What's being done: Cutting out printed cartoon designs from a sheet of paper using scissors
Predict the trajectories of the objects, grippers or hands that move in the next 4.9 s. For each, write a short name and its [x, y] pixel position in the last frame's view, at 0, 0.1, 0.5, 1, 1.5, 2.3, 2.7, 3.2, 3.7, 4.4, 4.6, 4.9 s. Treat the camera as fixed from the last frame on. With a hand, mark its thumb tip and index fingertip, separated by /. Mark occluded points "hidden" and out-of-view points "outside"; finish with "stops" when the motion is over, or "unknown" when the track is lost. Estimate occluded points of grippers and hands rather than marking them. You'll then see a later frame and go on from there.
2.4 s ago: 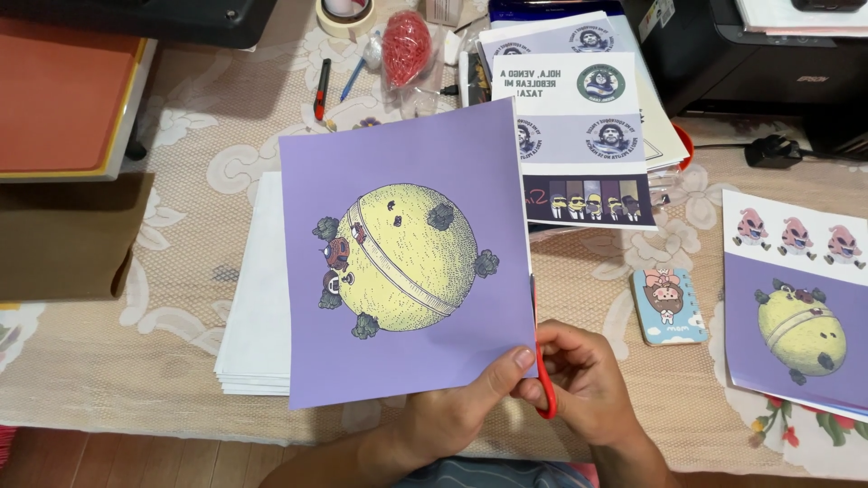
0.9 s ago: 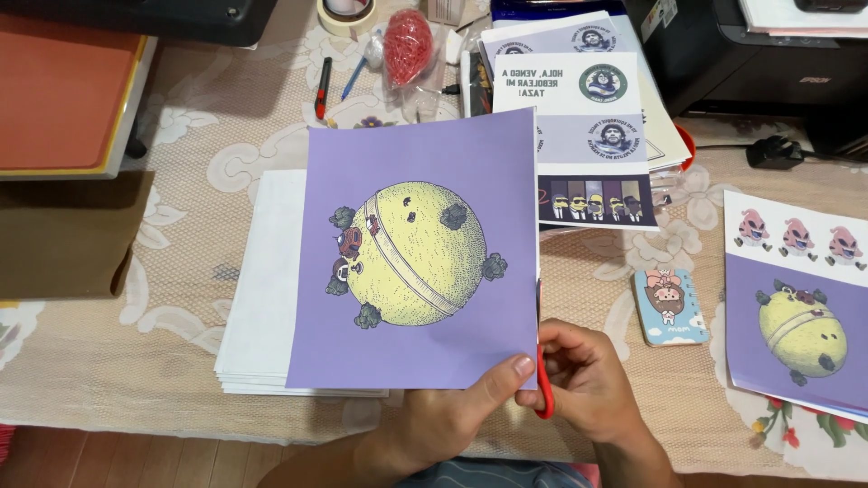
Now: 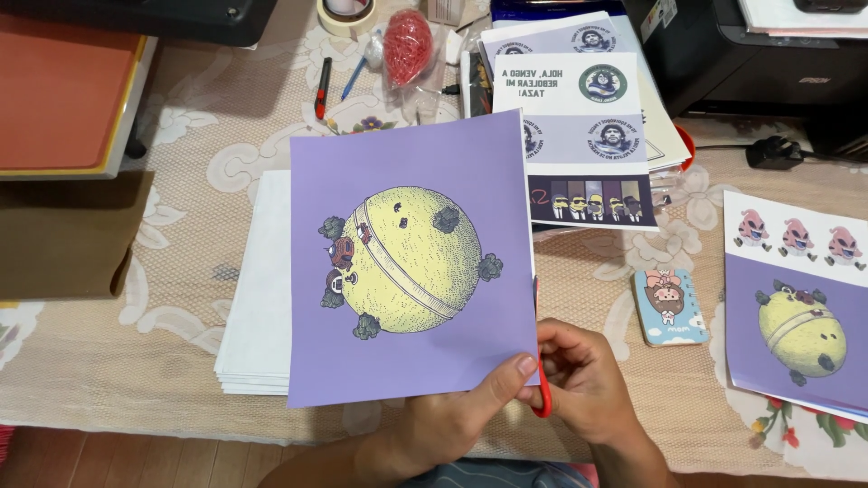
left hand: [526, 360]/[530, 355] [528, 358]/[532, 336] [527, 360]/[533, 342] [528, 358]/[535, 338] [528, 360]/[533, 350] stops

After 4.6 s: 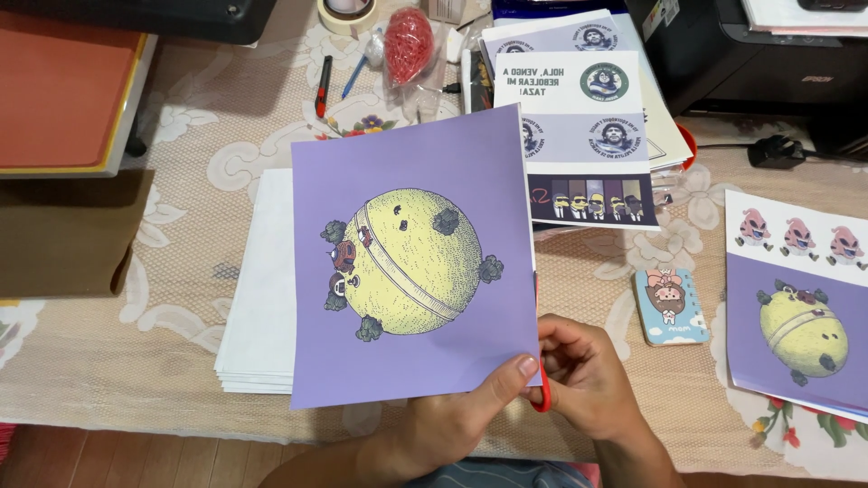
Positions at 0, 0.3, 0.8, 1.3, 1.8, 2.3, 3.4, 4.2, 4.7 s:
purple sheet with yellow planet cartoon: [415, 260] [415, 258] [424, 257] [436, 273] [429, 287] [425, 279] [437, 301] stops
red-handled scissors: [541, 348] [540, 347] [550, 349] [565, 353] [569, 365] [557, 363] [576, 375] stops
left hand: [528, 361]/[540, 348] [527, 359]/[536, 350] [504, 387]/[530, 354] [266, 302]/[333, 223] [333, 269]/[343, 217] [354, 245]/[371, 229] [398, 301]/[381, 295] stops
right hand: [521, 389]/[511, 347] [520, 387]/[513, 344] [528, 384]/[519, 341] [538, 382]/[528, 341] [542, 392]/[529, 358] [530, 401]/[530, 369] [547, 402]/[535, 368] [541, 391]/[540, 367] [538, 387]/[539, 365]

